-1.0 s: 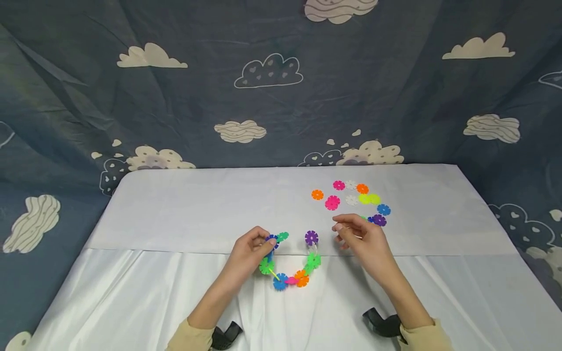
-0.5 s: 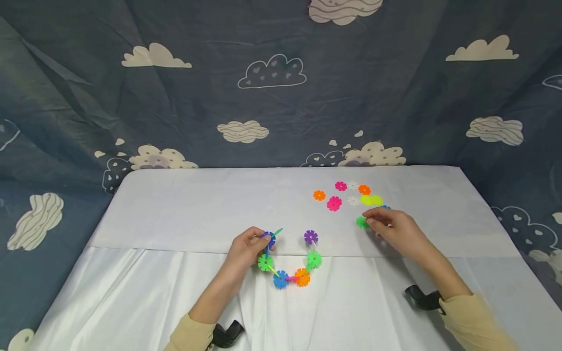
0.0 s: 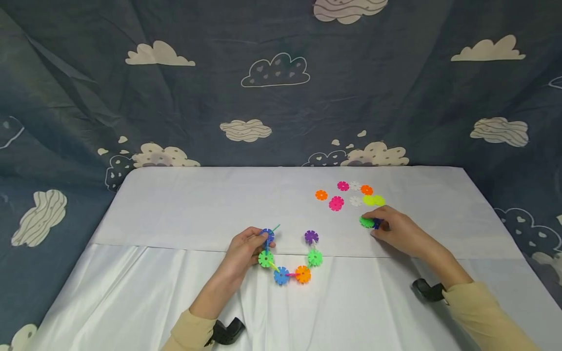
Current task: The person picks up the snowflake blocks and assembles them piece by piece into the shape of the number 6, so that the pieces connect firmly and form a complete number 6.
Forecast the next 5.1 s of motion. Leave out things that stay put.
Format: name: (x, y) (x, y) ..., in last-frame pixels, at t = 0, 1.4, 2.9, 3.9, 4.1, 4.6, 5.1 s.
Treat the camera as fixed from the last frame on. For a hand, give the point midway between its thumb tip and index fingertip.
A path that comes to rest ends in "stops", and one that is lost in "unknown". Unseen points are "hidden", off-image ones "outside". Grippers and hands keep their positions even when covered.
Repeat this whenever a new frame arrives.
multicolored snowflake block assembly: (282, 276) (283, 286) (283, 291) (284, 292) (284, 293) (289, 294) (293, 299)
green snowflake block: (367, 222) (351, 234) (309, 242) (308, 245) (307, 245) (306, 240) (294, 243)
left hand: (276, 235) (287, 241) (296, 248) (296, 249) (296, 251) (296, 245) (300, 243)
right hand: (373, 226) (358, 230) (318, 242) (316, 244) (315, 245) (316, 238) (306, 242)

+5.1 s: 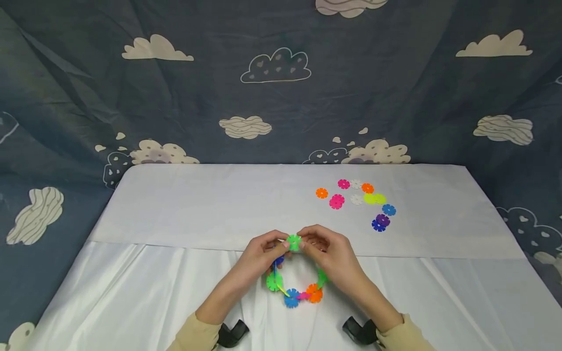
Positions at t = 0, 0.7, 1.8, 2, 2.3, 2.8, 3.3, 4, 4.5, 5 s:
multicolored snowflake block assembly: (292, 298) (293, 299) (293, 299) (294, 299) (294, 300) (296, 302) (298, 302) (301, 304) (303, 306) (299, 313)
purple snowflake block: (383, 219) hidden (385, 219) (386, 220) (371, 228) (335, 240) (309, 248) (307, 248) (307, 248) (305, 253)
left hand: (300, 242) (290, 240) (290, 242) (290, 243) (291, 243) (296, 243) (296, 243) (300, 247) (302, 250) (301, 254)
right hand: (306, 241) (372, 225) (389, 220) (389, 219) (378, 226) (343, 237) (318, 248) (318, 249) (318, 250) (315, 257)

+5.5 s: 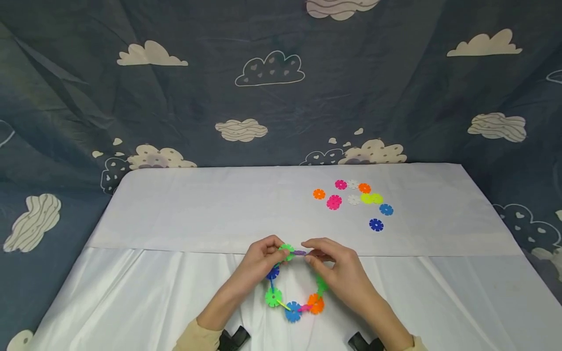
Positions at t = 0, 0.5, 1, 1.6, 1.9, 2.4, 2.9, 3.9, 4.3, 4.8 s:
multicolored snowflake block assembly: (293, 312) (289, 309) (289, 308) (289, 307) (288, 307) (288, 307) (290, 309) (302, 312) (311, 314) (315, 311)
green snowflake block: (287, 253) (282, 250) (280, 247) (277, 247) (277, 245) (281, 247) (281, 248) (285, 253) (283, 265) (279, 264)
purple snowflake block: (299, 253) (295, 252) (291, 246) (289, 245) (289, 243) (293, 246) (293, 247) (295, 252) (292, 255) (287, 254)
dark blue snowflake block: (376, 224) (376, 224) (376, 224) (377, 226) (373, 231) (342, 232) (314, 246) (304, 247) (301, 248) (295, 246)
left hand: (297, 252) (292, 251) (290, 247) (288, 245) (288, 245) (291, 246) (292, 248) (295, 252) (302, 247) (300, 248)
right hand: (313, 252) (355, 232) (381, 222) (383, 225) (381, 227) (351, 230) (323, 242) (313, 246) stops

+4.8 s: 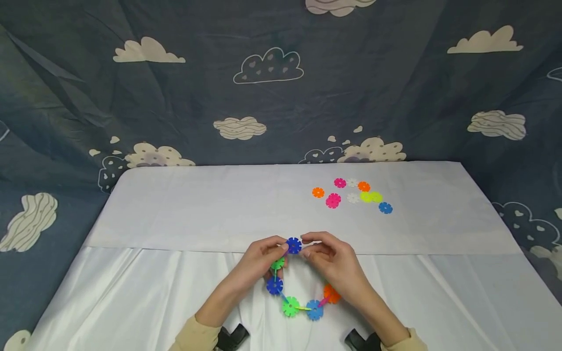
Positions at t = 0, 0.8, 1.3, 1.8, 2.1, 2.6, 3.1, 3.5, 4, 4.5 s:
multicolored snowflake block assembly: (314, 310) (312, 308) (310, 307) (311, 307) (311, 308) (312, 305) (316, 298) (316, 299) (318, 303) (319, 305)
light blue snowflake block: (385, 208) (385, 208) (385, 206) (383, 214) (379, 219) (349, 227) (318, 239) (305, 246) (302, 248) (299, 250)
right hand: (311, 244) (396, 210) (393, 205) (394, 213) (390, 217) (358, 225) (327, 238) (316, 247) (315, 249) (311, 252)

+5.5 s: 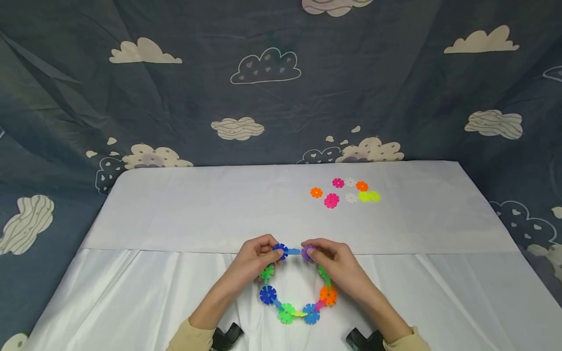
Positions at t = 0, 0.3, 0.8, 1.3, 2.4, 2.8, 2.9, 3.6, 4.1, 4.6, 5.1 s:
multicolored snowflake block assembly: (311, 314) (308, 314) (311, 309) (314, 306) (308, 292) (295, 270) (295, 270) (295, 270) (295, 270) (300, 271) (301, 270)
green snowflake block: (268, 271) (267, 271) (270, 271) (272, 271) (268, 266) (252, 248) (252, 249) (257, 250) (259, 252) (263, 254) (262, 255)
dark blue snowflake block: (280, 252) (280, 251) (281, 249) (283, 250) (278, 245) (276, 236) (277, 237) (281, 238) (283, 239) stops
light blue snowflake block: (294, 252) (293, 251) (294, 250) (296, 249) (291, 244) (286, 237) (287, 239) (292, 240) (294, 241) (298, 243) (298, 244)
pink snowflake block: (332, 200) (332, 200) (332, 200) (332, 200) (332, 200) (332, 200) (332, 200) (333, 204) (338, 209) (342, 226) (315, 241)
left hand: (291, 252) (292, 252) (293, 250) (296, 251) (290, 246) (286, 240) (287, 240) (290, 239) (292, 242) (297, 245) (296, 245)
right hand: (312, 247) (313, 246) (311, 243) (313, 242) (325, 231) (336, 202) (337, 200) (339, 203) (346, 207) (350, 220) (324, 234)

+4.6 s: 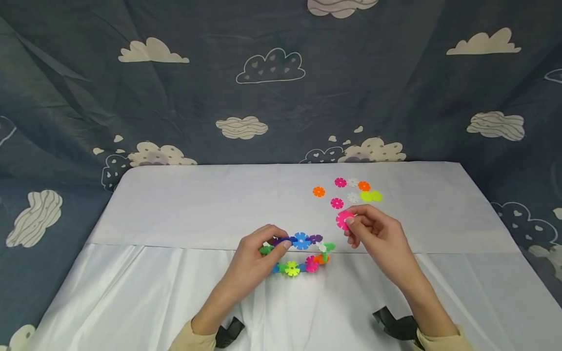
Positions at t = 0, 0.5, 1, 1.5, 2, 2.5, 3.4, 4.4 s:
dark blue snowflake block: (289, 239) (288, 239) (290, 244) (293, 248) (293, 247) (286, 239) (282, 234) (278, 233)
light blue snowflake block: (301, 240) (301, 240) (300, 246) (301, 245) (303, 244) (305, 242) (297, 236) (291, 234)
pink snowflake block: (345, 220) (319, 234) (309, 240) (307, 244) (307, 242) (299, 236) (292, 228) (286, 225)
left hand: (300, 242) (299, 242) (301, 247) (303, 251) (303, 249) (298, 243) (292, 235) (289, 233)
right hand: (352, 218) (326, 231) (314, 237) (311, 242) (310, 241) (334, 219) (343, 201) (345, 204)

